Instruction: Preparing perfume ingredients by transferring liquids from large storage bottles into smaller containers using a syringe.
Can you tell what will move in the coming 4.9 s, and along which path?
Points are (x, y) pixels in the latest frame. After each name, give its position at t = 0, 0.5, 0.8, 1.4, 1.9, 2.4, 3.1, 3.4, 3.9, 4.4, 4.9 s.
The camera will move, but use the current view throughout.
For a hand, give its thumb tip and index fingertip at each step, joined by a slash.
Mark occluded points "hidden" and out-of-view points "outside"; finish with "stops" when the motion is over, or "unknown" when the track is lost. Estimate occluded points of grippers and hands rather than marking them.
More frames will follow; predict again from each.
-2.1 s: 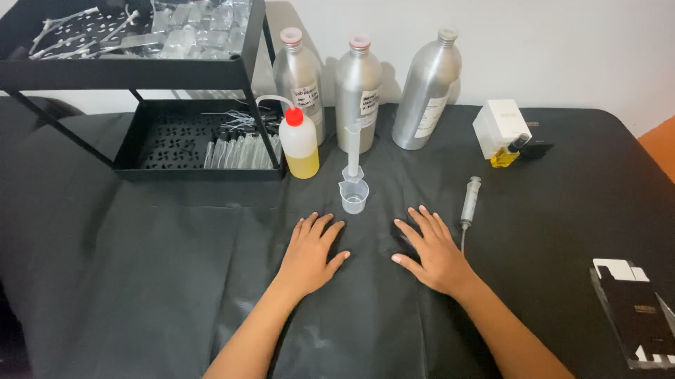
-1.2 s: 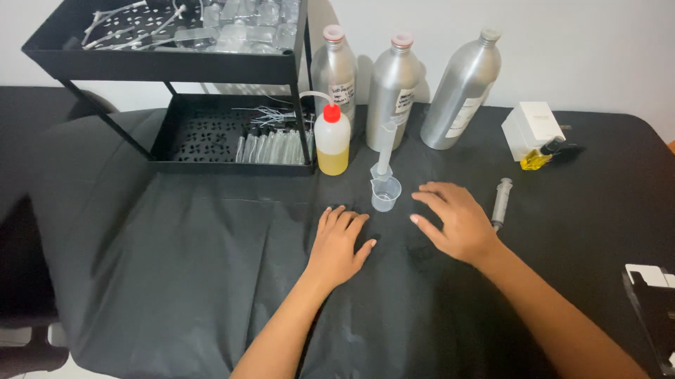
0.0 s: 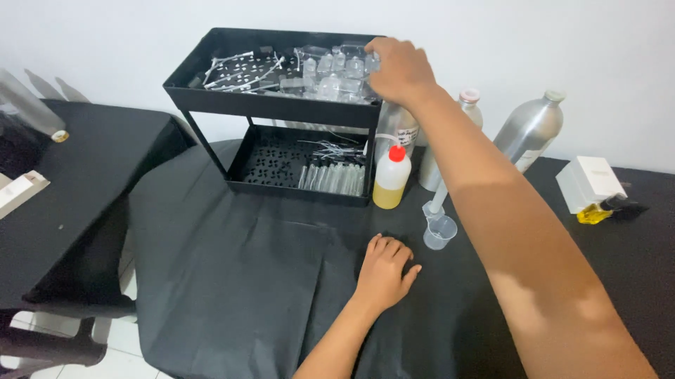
small clear glass perfume bottle: (372, 63) (374, 62) (415, 202) (450, 291) (447, 276) (442, 274) (428, 265) (428, 270) (427, 269) (429, 275) (418, 277)
left hand: (418, 266)/(409, 262) (409, 254)/(402, 229) (372, 247)/(393, 230) (450, 295)/(451, 278) (449, 289)/(444, 272) (439, 279)/(444, 265) (434, 273)/(427, 264) (436, 276)/(428, 260) (433, 275)/(426, 258) (435, 284)/(424, 272) (428, 283)/(417, 268)
right hand: (380, 74)/(367, 52) (370, 78)/(377, 35) (406, 222)/(419, 173) (439, 304)/(455, 270) (437, 303)/(460, 263) (436, 303)/(450, 272) (462, 281)/(469, 285) (473, 274)/(483, 305) (491, 264)/(491, 272) (462, 239)/(463, 230) (288, 63)/(278, 70)

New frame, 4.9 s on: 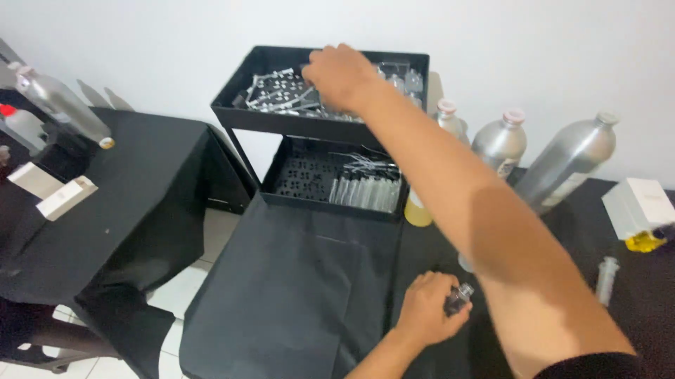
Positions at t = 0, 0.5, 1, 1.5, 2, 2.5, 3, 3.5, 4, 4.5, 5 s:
small clear glass perfume bottle: (458, 299) (463, 306) (468, 312) (487, 330) (451, 279) (430, 264) (435, 269) (424, 262) (443, 256) (429, 97) hidden
black spray pump with white dip tube: hidden hidden (284, 34) (515, 87) (479, 271) (445, 135) (382, 119) (326, 104) (326, 104) hidden hidden
left hand: (467, 305)/(456, 289) (162, 226)/(146, 232) (476, 320)/(476, 303) (491, 338)/(496, 326) (454, 289)/(457, 275) (430, 269)/(434, 255) (438, 271)/(444, 256) (422, 272)/(407, 263) (442, 284)/(438, 275) (441, 275)/(438, 271) (455, 277)/(457, 279)
right hand: (332, 81)/(322, 88) (309, 79)/(291, 66) (287, 38)/(291, 44) (509, 99)/(488, 77) (475, 275)/(479, 264) (425, 140)/(440, 132) (340, 82)/(326, 81) (411, 153)/(389, 139) (437, 251)/(422, 235) (424, 87)/(429, 79) (535, 130)/(529, 116)

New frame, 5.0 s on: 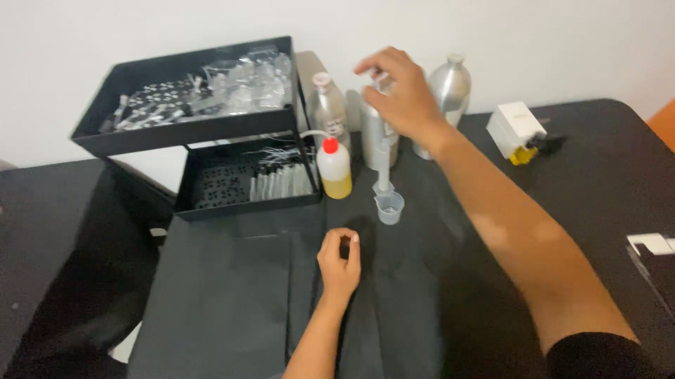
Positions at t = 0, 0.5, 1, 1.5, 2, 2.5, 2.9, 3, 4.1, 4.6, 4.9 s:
plastic syringe with tube: (497, 196) (497, 196) (479, 198) (451, 216) (463, 222) (470, 213) (478, 214) (478, 213) (456, 225) stops
small clear plastic beaker: (389, 207) (389, 207) (389, 207) (389, 207) (389, 207) (389, 207) (389, 207) (389, 207) (389, 207) (392, 207) (399, 217)
left hand: (353, 237)/(357, 239) (390, 249)/(384, 235) (389, 246)/(384, 234) (390, 246)/(389, 242) (393, 249)/(389, 243) (389, 243)/(386, 242) (389, 248)/(384, 245) (389, 248)/(385, 245) (402, 232)/(373, 210) (404, 222)/(382, 205) (408, 232)/(391, 215)
right hand: (370, 88)/(359, 77) (486, 204)/(506, 182) (500, 199)/(491, 184) (452, 227)/(459, 211) (464, 227)/(474, 219) (465, 217)/(467, 205) (473, 216)/(470, 210) (472, 218)/(471, 213) (453, 232)/(450, 224) (455, 228)/(451, 223) (451, 227)/(450, 223)

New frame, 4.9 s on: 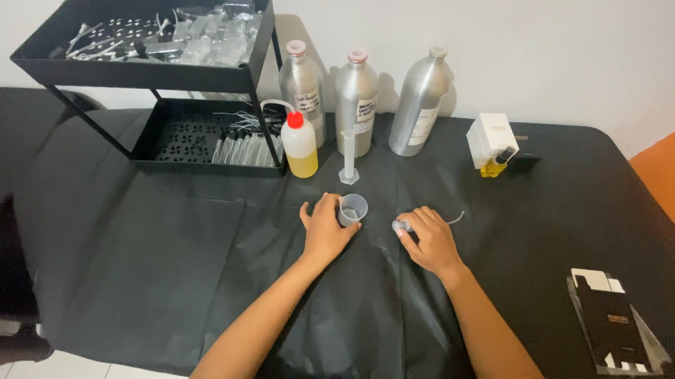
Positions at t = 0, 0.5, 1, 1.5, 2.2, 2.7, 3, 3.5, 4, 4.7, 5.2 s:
squeeze bottle with red cap: (299, 146) (299, 146) (299, 146) (299, 147) (311, 156) (313, 157) (302, 174) (296, 185) (292, 183) (302, 160) (304, 154)
left hand: (357, 226)/(343, 205) (349, 230)/(334, 200) (333, 202)/(303, 167) (320, 154)/(304, 129) (321, 164)/(324, 138) (323, 166)/(330, 142) (310, 185)/(306, 153) (309, 191)/(279, 165) (311, 203)/(272, 169) (314, 180)/(288, 145) (316, 173)/(286, 141)
right hand: (397, 229)/(398, 224) (394, 230)/(394, 223) (393, 231)/(394, 224) (393, 232)/(393, 222) (390, 236)/(393, 219) (395, 233)/(397, 223) (392, 238)/(395, 227) (400, 231)/(397, 224) (413, 225)/(402, 215) stops

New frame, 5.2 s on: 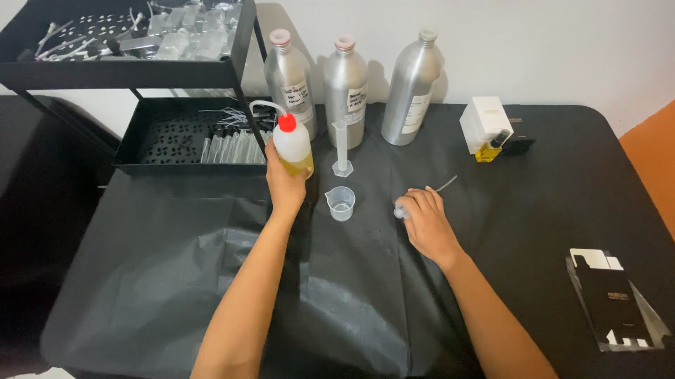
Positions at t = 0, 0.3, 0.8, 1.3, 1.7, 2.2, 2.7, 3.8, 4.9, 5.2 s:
plastic syringe with tube: (406, 211) (406, 209) (405, 210) (422, 198) (422, 198) (422, 199) (421, 199) (419, 201) (345, 304) (311, 368)
large aluminium bottle with handwritten label: (289, 85) (289, 85) (289, 85) (289, 85) (289, 85) (292, 88) (292, 88) (292, 75) (235, 220) (220, 233)
left hand: (307, 167)/(274, 135) (312, 166)/(271, 145) (363, 134)/(330, 105) (363, 119)/(349, 98) (341, 72)/(324, 40) (300, 56)/(256, 37) (295, 49)/(279, 44) outside (205, 191)/(205, 175) (182, 202)/(182, 185)
right hand: (408, 212)/(398, 205) (408, 212)/(398, 205) (408, 214)/(398, 206) (424, 204)/(419, 191) (425, 206)/(420, 191) (423, 206)/(420, 192) (422, 207)/(418, 193) (422, 210)/(417, 197) (345, 299)/(350, 302) (304, 361)/(294, 352)

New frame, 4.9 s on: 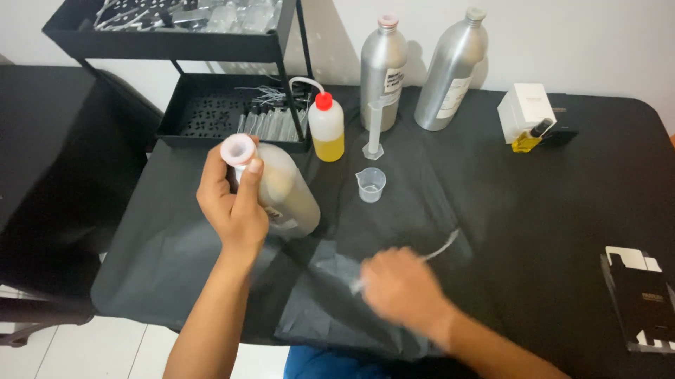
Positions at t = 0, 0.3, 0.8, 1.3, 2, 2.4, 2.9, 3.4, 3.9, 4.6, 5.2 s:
plastic syringe with tube: (371, 280) (335, 337) (327, 346) (389, 255) (394, 245) stops
large aluminium bottle with handwritten label: (276, 189) (261, 203) (269, 205) (301, 192) stops
left hand: (254, 158)/(253, 144) (234, 166)/(234, 151) (254, 166)/(249, 156) (293, 150)/(285, 140) (301, 154)/(290, 143) (301, 149)/(292, 132) (303, 150)/(288, 135) (297, 151)/(284, 135) (292, 151)/(286, 134) (293, 155)/(288, 135) (300, 152)/(282, 128)
right hand: (371, 275)/(377, 279) (328, 330)/(319, 321) (321, 336)/(315, 328) (380, 251)/(380, 238) stops

